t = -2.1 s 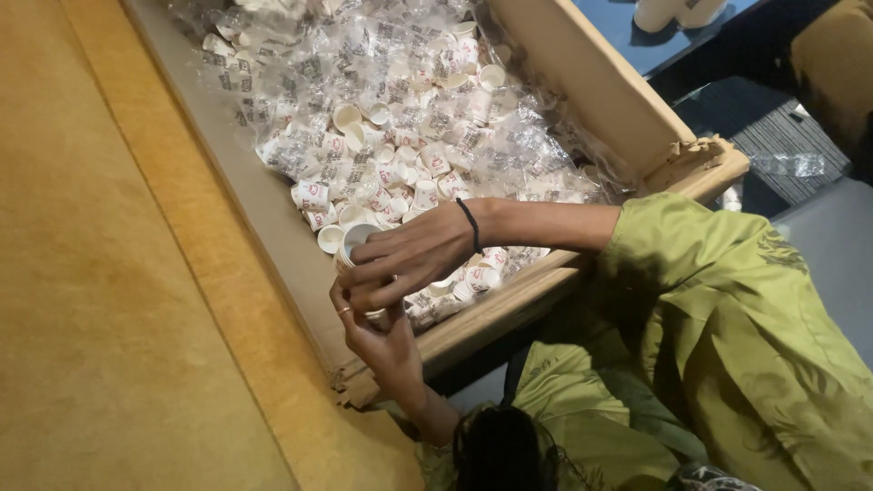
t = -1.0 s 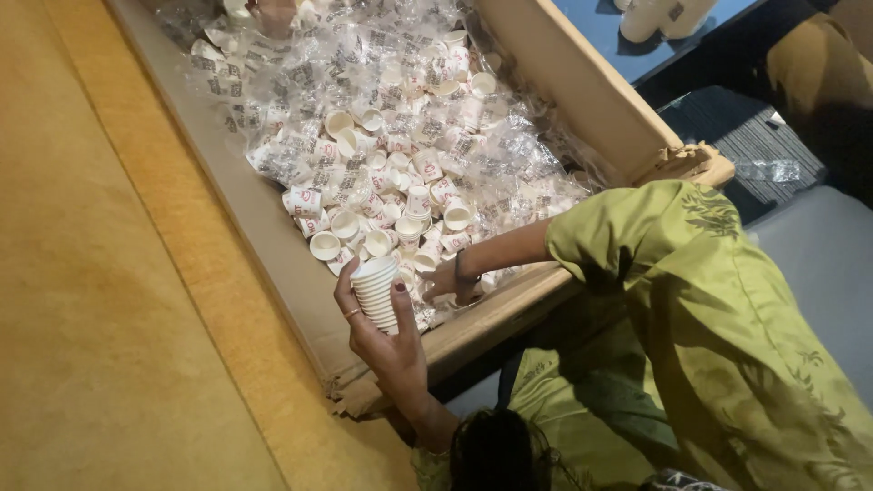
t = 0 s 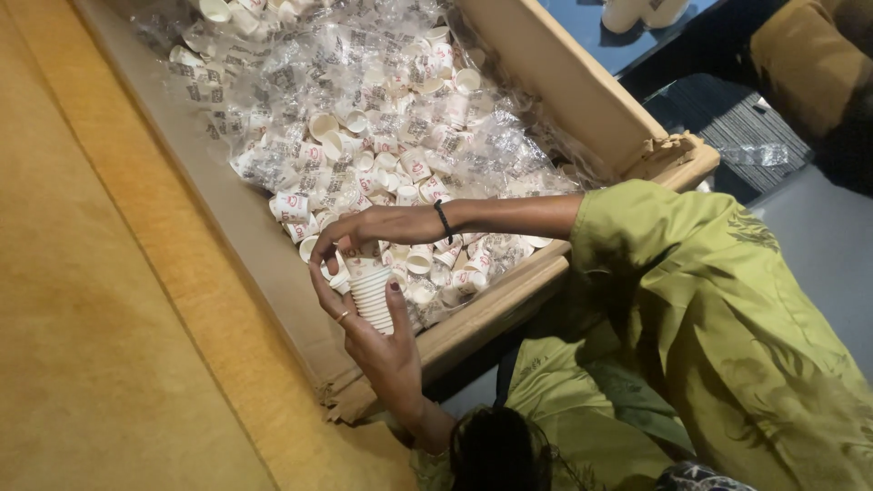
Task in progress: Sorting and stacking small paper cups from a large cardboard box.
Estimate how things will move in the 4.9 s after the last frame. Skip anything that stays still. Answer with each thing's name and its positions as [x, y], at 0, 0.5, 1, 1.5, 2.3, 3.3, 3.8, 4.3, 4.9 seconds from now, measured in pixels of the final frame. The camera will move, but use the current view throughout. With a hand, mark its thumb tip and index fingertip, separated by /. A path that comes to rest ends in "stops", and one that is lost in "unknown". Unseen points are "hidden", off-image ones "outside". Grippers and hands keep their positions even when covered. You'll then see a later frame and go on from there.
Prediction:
white paper cup: hidden hidden hidden hidden hidden hidden hidden [346, 226] [384, 254]
left hand: [391, 282]/[309, 265] [382, 288]/[333, 262] [396, 288]/[350, 259] [394, 289]/[347, 259] [394, 288]/[349, 260] [399, 281]/[344, 247] [396, 283]/[354, 259] [387, 284]/[330, 268] [386, 287]/[350, 254]
right hand: [349, 238]/[315, 261] [377, 287]/[354, 280] [395, 308]/[383, 302] [396, 289]/[383, 277] [398, 301]/[367, 284] [355, 261]/[349, 284] [432, 271]/[404, 257] [351, 211]/[360, 228] [372, 246]/[369, 257]

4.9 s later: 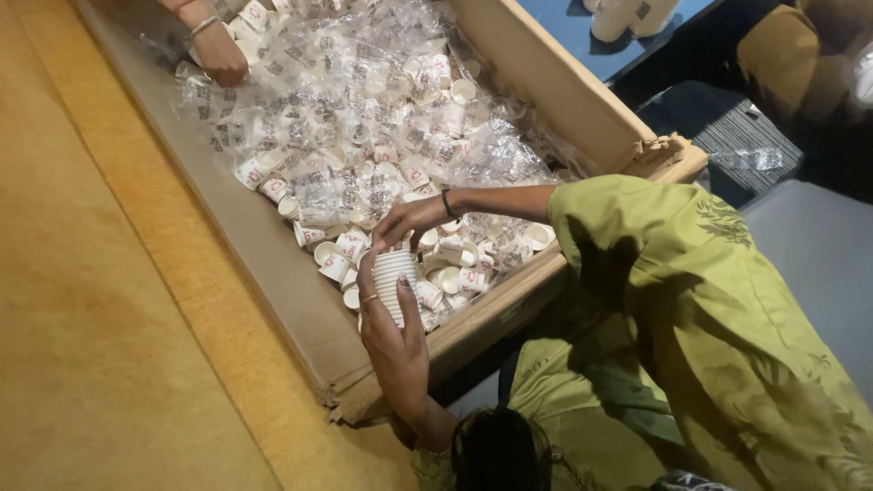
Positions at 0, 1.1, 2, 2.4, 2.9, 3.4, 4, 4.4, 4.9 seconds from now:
tall stack of white paper cups: [394, 285] [389, 288] [399, 295] [404, 296] [404, 293] [391, 295] [339, 298] stops
white paper cup: hidden hidden [322, 233] [362, 246] hidden hidden hidden hidden hidden
white paper cup: hidden hidden hidden hidden [322, 226] [388, 249] [317, 265] [319, 255] hidden
left hand: [397, 282]/[361, 250] [403, 281]/[363, 253] [418, 290]/[378, 267] [426, 293]/[379, 270] [425, 292]/[377, 263] [410, 290]/[360, 268] [362, 301]/[298, 288] stops
right hand: [380, 247]/[377, 258] [363, 185]/[363, 202] [356, 262]/[347, 254] [374, 274]/[362, 274] [338, 234]/[322, 239] [365, 236]/[366, 230] [330, 278]/[331, 274] [357, 293]/[352, 293] [296, 191]/[304, 200]

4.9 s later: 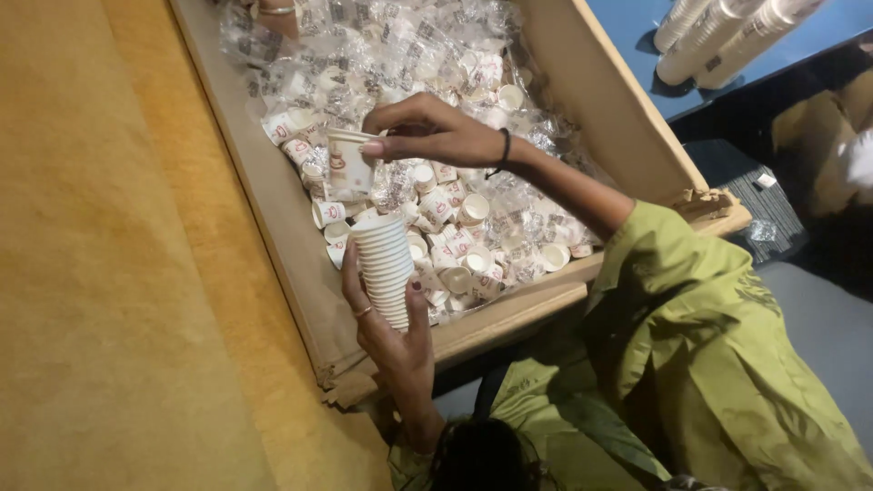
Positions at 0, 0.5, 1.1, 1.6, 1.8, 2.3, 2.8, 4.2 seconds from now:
tall stack of white paper cups: [387, 270] [403, 278] [379, 266] [399, 266] [427, 264] [532, 354] [736, 319] [714, 351]
nested white paper cups: [352, 164] [399, 230] [363, 215] hidden hidden hidden hidden hidden
left hand: [408, 282]/[346, 248] [422, 288]/[362, 245] [391, 279]/[329, 244] [403, 282]/[353, 243] [377, 285]/[352, 239] [410, 287]/[446, 258] [540, 160]/[537, 140] [662, 278]/[675, 254]
right hand: [369, 152]/[369, 164] [419, 207]/[404, 219] [444, 213]/[439, 202] [402, 210]/[400, 211] [433, 200]/[420, 207] [588, 385]/[498, 322] [711, 318]/[701, 289] [718, 333]/[702, 303]

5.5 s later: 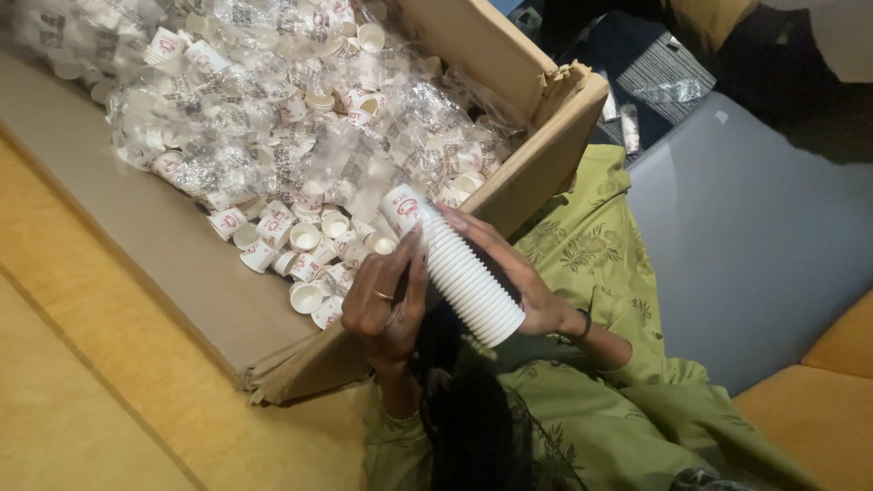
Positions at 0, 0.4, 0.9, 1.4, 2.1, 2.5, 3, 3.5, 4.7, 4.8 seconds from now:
tall stack of white paper cups: [454, 266] [434, 221] [427, 199] [433, 194] [419, 179] [420, 189] [502, 186] [607, 2] hidden hidden
clear plastic sleeve: [389, 184] [398, 168] [424, 196] [434, 197] [419, 179] [420, 189] [502, 189] [607, 2] hidden hidden
left hand: [422, 250]/[415, 229] [411, 252]/[405, 245] [452, 270]/[447, 264] [451, 256]/[430, 210] [461, 246]/[461, 216] [441, 246]/[443, 219] [479, 347]/[485, 334] [402, 450]/[424, 432] [290, 268]/[291, 264] [295, 265]/[293, 262]
right hand: [475, 318]/[453, 223] [462, 260]/[462, 201] [480, 224]/[490, 210] [486, 223]/[497, 226] [562, 277]/[586, 281] [610, 394]/[616, 341] [534, 241]/[491, 228] outside outside [395, 19]/outside

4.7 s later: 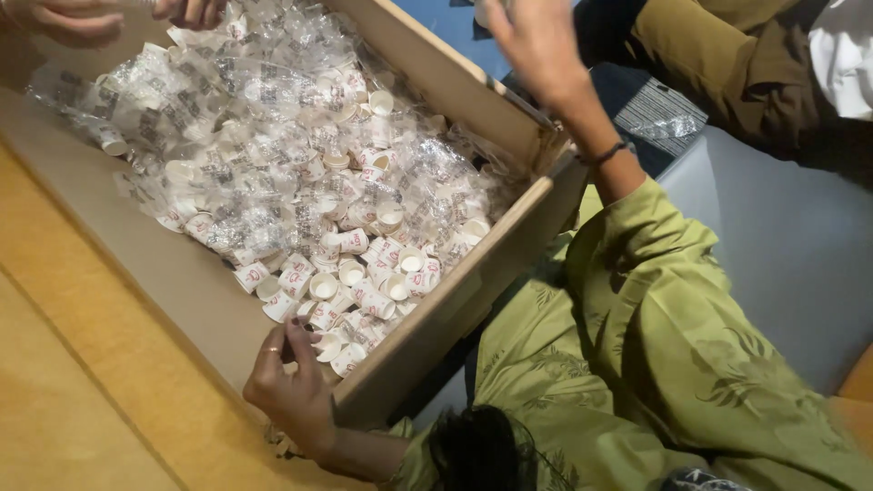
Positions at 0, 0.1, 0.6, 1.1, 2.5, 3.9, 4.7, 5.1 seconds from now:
nested paper cups printed HOT: hidden hidden hidden hidden hidden [277, 277] [276, 314] [269, 312]
left hand: [291, 321]/[293, 317] [296, 318]/[294, 314] [329, 313]/[319, 337] [325, 309]/[309, 310] [281, 313]/[244, 308] [303, 313]/[215, 300] [292, 316]/[260, 299] [289, 313]/[239, 296]
right hand: [483, 16]/outside [377, 98]/[363, 59] [373, 320]/[336, 313] [393, 307]/[351, 316] [402, 295]/[377, 297] [268, 257]/[258, 259] [394, 281]/[381, 278] [311, 221]/[305, 214]

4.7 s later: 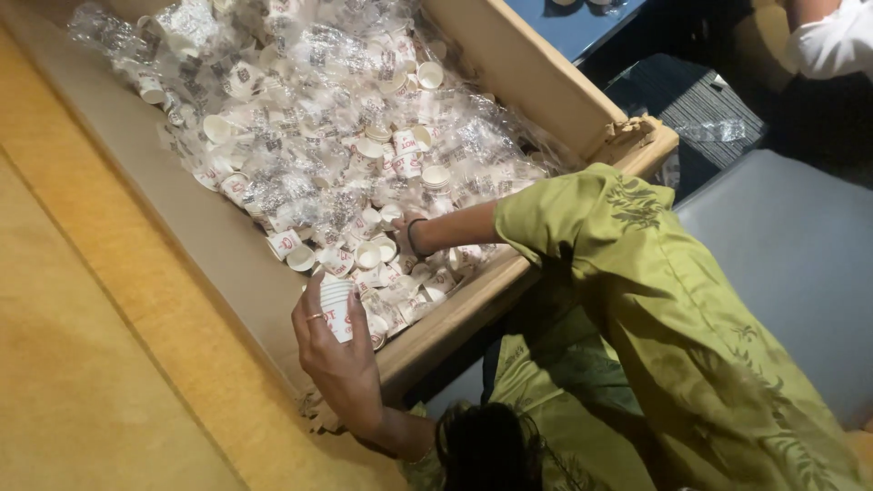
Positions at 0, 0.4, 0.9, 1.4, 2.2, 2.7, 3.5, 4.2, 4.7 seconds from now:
short stack of white paper cups: [337, 310] [331, 307] [346, 311] [345, 313] [329, 322] [325, 324] [318, 325] [321, 319] [308, 313]
nested paper cups printed HOT: hidden hidden [346, 261] [341, 293] [325, 303] hidden hidden hidden hidden
white paper cup: hidden hidden hidden hidden [333, 211] [324, 289] hidden hidden hidden
white paper cup with red logo: hidden hidden hidden hidden hidden hidden [299, 279] [312, 296] [299, 292]
left hand: [350, 294]/[318, 272] [348, 291]/[299, 268] [367, 297]/[300, 260] [359, 299]/[329, 276] [351, 300]/[274, 282] [339, 307]/[295, 282] [339, 298]/[253, 295] [336, 299]/[292, 282] [333, 294]/[244, 293]
right hand: [427, 254]/[413, 248] [355, 184]/[349, 174] [342, 268]/[307, 250] [360, 282]/[360, 284] [317, 222]/[327, 212] [303, 281]/[302, 281] [313, 254]/[313, 258] [469, 237]/[444, 256] [313, 239]/[311, 244]

